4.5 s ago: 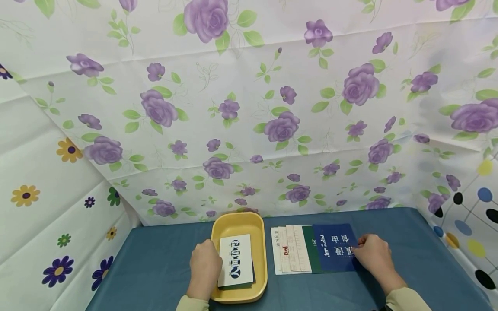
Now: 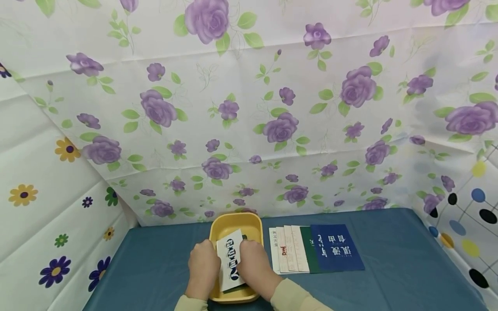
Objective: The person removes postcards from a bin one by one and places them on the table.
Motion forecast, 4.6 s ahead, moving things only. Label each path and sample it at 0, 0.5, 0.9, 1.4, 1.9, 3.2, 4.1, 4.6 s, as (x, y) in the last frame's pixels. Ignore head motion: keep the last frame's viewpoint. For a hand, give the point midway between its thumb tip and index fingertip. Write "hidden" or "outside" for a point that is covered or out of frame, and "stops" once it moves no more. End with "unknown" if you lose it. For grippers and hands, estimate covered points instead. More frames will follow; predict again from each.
white postcard with blue circle characters: (233, 259) (234, 252) (250, 235) (257, 234) (272, 227) (346, 244) stops
right hand: (238, 257) (239, 244) (257, 228) (264, 226) (280, 221) (352, 240) (351, 245) (340, 230)

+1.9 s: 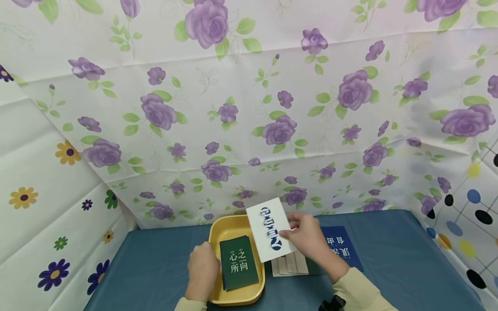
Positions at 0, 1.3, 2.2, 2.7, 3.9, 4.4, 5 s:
white postcard with blue circle characters: (272, 229) (345, 245) (341, 248) (345, 247) stops
right hand: (279, 223) (351, 241) (349, 246) (338, 231) (230, 263) (236, 263) (238, 256)

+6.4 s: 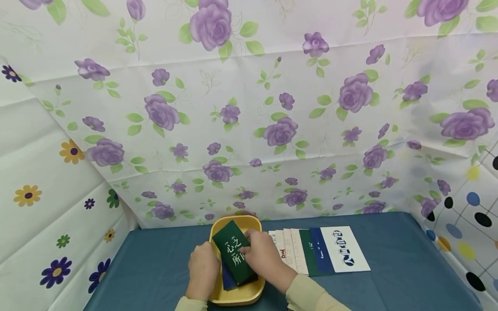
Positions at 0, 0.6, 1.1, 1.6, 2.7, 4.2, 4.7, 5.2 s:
green postcard with four large characters: (235, 251) (259, 228) (286, 216) (298, 213) (350, 235) (351, 249) stops
right hand: (239, 242) (263, 221) (290, 211) (301, 210) (354, 233) (352, 244) (352, 242) (335, 223)

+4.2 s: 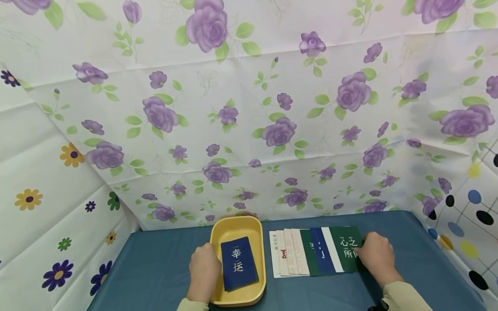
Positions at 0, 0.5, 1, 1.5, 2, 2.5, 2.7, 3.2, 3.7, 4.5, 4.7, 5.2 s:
blue postcard with two large characters: (239, 263) (239, 263) (239, 263) (239, 263) (239, 263) (236, 262) (234, 262) (234, 262) (234, 262) (234, 261) (234, 257) (234, 247)
right hand: (353, 244) (353, 241) (335, 223) (280, 221) (241, 241) (234, 249) (235, 251) (234, 265) (236, 266) (241, 252) (241, 251) (242, 244)

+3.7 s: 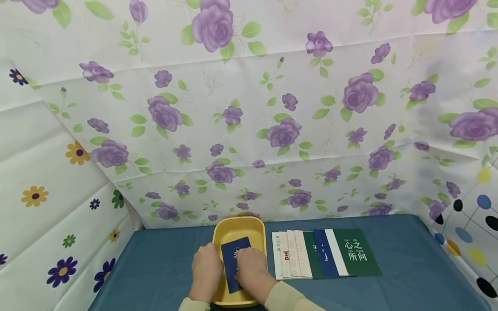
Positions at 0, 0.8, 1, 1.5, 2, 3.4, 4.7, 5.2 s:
blue postcard with two large characters: (236, 263) (237, 261) (236, 258) (237, 248) (249, 239) (339, 215) (365, 250) (364, 253)
right hand: (238, 267) (243, 253) (243, 251) (244, 244) (255, 233) (347, 213) (371, 251) (371, 254)

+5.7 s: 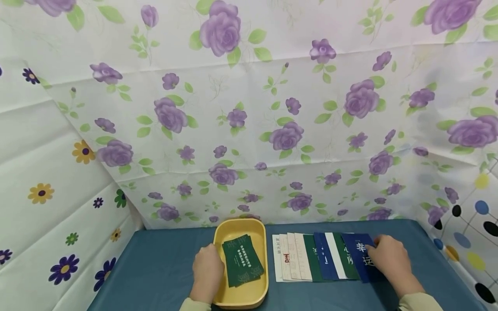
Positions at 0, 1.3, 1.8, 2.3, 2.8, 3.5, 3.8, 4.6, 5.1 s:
green postcard with small white text: (243, 259) (238, 258) (236, 259) (235, 259) (235, 262) (236, 255) (240, 249) (305, 216) (358, 221)
right hand: (363, 242) (235, 248) (234, 258) (238, 260) (240, 259) (241, 251) (248, 245) (311, 217) (364, 224)

